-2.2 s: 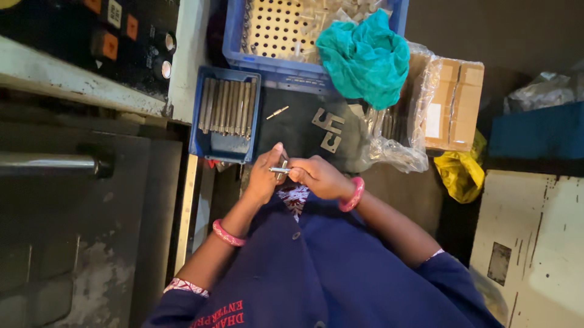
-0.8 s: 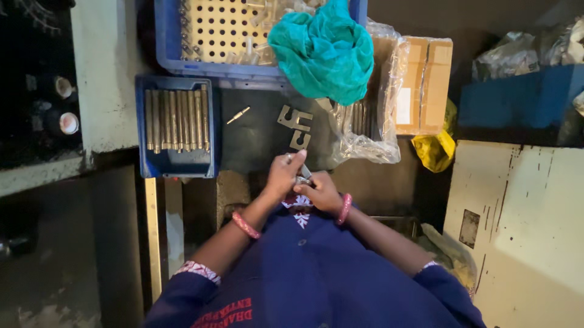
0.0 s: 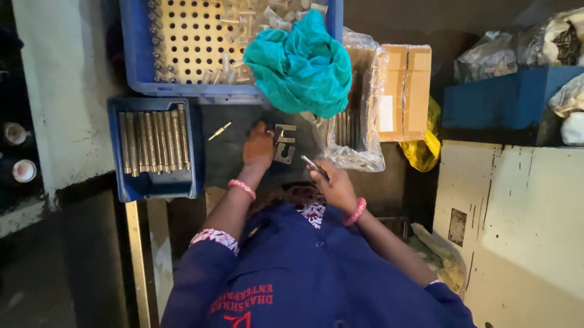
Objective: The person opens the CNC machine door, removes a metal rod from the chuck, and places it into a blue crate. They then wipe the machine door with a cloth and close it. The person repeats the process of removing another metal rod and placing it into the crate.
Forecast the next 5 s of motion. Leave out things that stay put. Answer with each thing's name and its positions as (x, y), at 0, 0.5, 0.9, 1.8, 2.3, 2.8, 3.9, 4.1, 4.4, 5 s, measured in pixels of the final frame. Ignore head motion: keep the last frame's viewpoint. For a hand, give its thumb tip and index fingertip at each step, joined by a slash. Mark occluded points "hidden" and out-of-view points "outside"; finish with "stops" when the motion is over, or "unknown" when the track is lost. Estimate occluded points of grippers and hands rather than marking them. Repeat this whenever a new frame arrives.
machined metal rod: (315, 168) (258, 183) (211, 221) (259, 220) (232, 216) (267, 170) (309, 145) (302, 141) (271, 158) (223, 204)
notched metal snap gauge: (268, 149) (265, 138) stops
notched metal snap gauge: (285, 153) (285, 153) (285, 153) (285, 153) (285, 153) (285, 153) (281, 149) (280, 148) (267, 157) (232, 185)
keyhole-slot metal snap gauge: (266, 147) (257, 172) (224, 198) (212, 206) (230, 204) (249, 169) (261, 108) stops
left hand: (273, 140)/(271, 134) (237, 163)/(253, 172) (194, 195)/(214, 205) (184, 201)/(198, 215) (210, 191)/(225, 208) (233, 153)/(245, 167) (283, 149)/(280, 145) (279, 141)/(279, 147) (252, 141)/(261, 157) (212, 171)/(232, 181)
right hand: (312, 172)/(312, 167) (266, 184)/(269, 177) (222, 222)/(224, 215) (255, 214)/(253, 204) (235, 217)/(240, 212) (255, 183)/(265, 177) (312, 151)/(311, 141) (306, 146)/(308, 140) (279, 161)/(283, 156) (239, 206)/(239, 203)

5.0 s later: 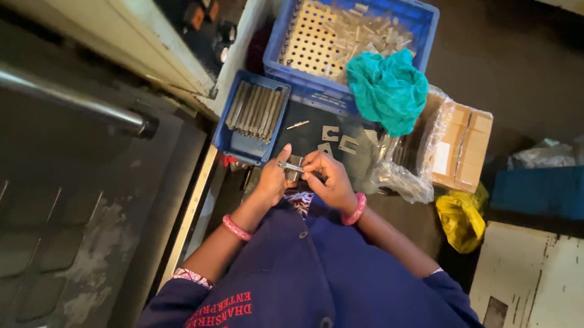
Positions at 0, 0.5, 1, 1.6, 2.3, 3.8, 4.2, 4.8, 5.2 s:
machined metal rod: (295, 168) (293, 167) (321, 156) (373, 169) (362, 154) (286, 176) (285, 177) (314, 166) (335, 145)
long U-shaped snap gauge: (349, 144) (349, 144) (349, 144) (343, 135) (338, 144) (285, 175) (286, 176) (296, 177) (315, 163)
notched metal snap gauge: (293, 169) (290, 165) (297, 165) (341, 155) stops
left hand: (285, 147)/(297, 162) (282, 147)/(291, 163) (296, 159)/(293, 164) (339, 139)/(339, 129) (334, 134)/(334, 137) (276, 158)/(283, 164) (278, 155)/(286, 165) (288, 159)/(292, 165) (299, 157)/(296, 151)
right hand: (307, 175)/(308, 171) (295, 174)/(301, 162) (320, 160)/(321, 151) (369, 171)/(373, 163) (363, 158)/(365, 152) (292, 181)/(292, 175) (290, 182)/(295, 177) (305, 169)/(308, 170) (335, 150)/(340, 148)

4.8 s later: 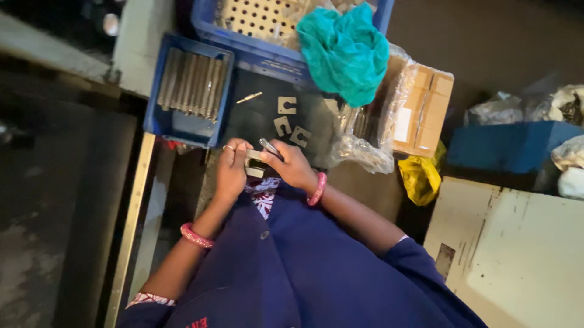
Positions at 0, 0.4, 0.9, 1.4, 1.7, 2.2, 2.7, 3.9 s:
machined metal rod: (272, 150) (299, 120) (297, 58) outside outside hidden hidden hidden
long U-shaped snap gauge: (255, 163) (275, 141) (295, 118) (311, 99) stops
left hand: (242, 145)/(249, 151) (257, 140)/(253, 132) (255, 150)/(251, 144) (256, 168)/(254, 161) (260, 167)/(258, 161) (256, 160)/(254, 154) (240, 154)/(238, 148) (190, 188)/(187, 181)
right hand: (262, 156)/(267, 155) (298, 126)/(304, 123) (295, 65)/(294, 51) outside outside (239, 1)/outside outside (201, 91)/(190, 85)

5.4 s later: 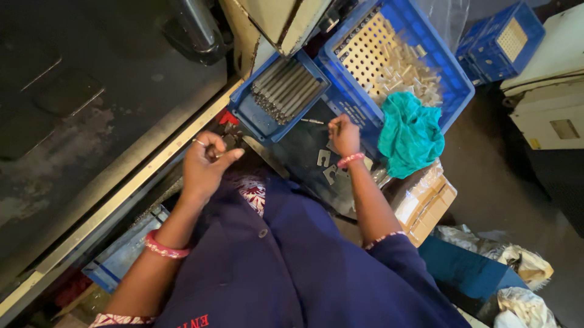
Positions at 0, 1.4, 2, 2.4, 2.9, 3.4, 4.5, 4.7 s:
left hand: (239, 151)/(221, 150) (234, 149)/(222, 151) (235, 150)/(223, 152) (231, 151)/(220, 154) (231, 150)/(221, 153) (234, 151)/(223, 152) (248, 151)/(238, 152) (249, 151)/(239, 152)
right hand: (333, 122)/(335, 122) (317, 102)/(322, 94) (316, 104)/(319, 95) (319, 105)/(321, 98) (319, 106)/(320, 98) (325, 104)/(318, 100) (322, 102)/(314, 99) (319, 105)/(313, 97)

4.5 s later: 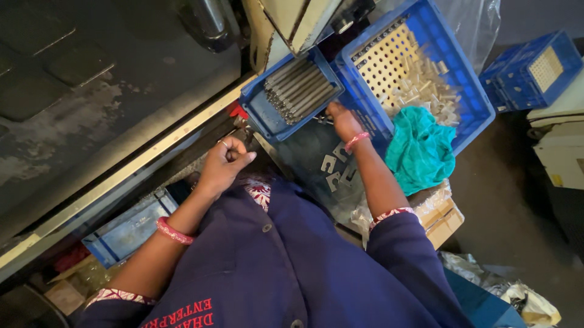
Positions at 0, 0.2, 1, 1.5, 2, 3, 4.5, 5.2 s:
teal cloth: (421, 149) (421, 149) (421, 149) (421, 149) (421, 149) (421, 149) (404, 174) (373, 182)
left hand: (253, 156)/(243, 155) (254, 156)/(244, 156) (255, 157)/(246, 156) (255, 157)/(246, 157) (255, 158)/(246, 157) (249, 158)/(240, 158) (202, 171)/(194, 168) (18, 293)/(9, 291)
right hand: (336, 113)/(328, 110) (332, 116)/(328, 107) (335, 114)/(336, 107) (331, 109)/(328, 112) (336, 114)/(333, 110) (333, 124)/(327, 121) (405, 137)/(406, 136) (372, 167)/(378, 165)

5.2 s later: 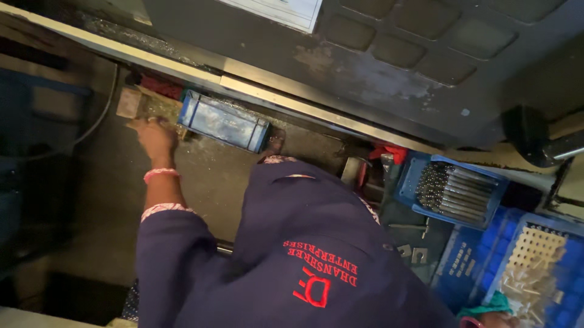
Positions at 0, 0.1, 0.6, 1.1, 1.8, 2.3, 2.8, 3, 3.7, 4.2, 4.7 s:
teal cloth: (488, 307) (485, 307) (485, 304) (500, 310) outside outside (476, 192) (445, 178) (453, 151) (430, 176) (419, 121)
left hand: (173, 126)/(169, 120) (198, 132)/(193, 124) (339, 139)/(351, 135) outside outside (503, 198)/(521, 171) (452, 167)/(488, 165) (425, 156)/(461, 151) (449, 147)/(466, 136) (444, 180)/(463, 170) (426, 119)/(444, 111)
right hand: (494, 295)/(499, 298) (494, 294)/(499, 297) (499, 300)/(505, 301) (526, 320)/(535, 324) outside outside (435, 233)/(477, 185) (409, 231)/(452, 179) (517, 238)/(484, 165) (409, 230)/(388, 194) (462, 200)/(424, 174)

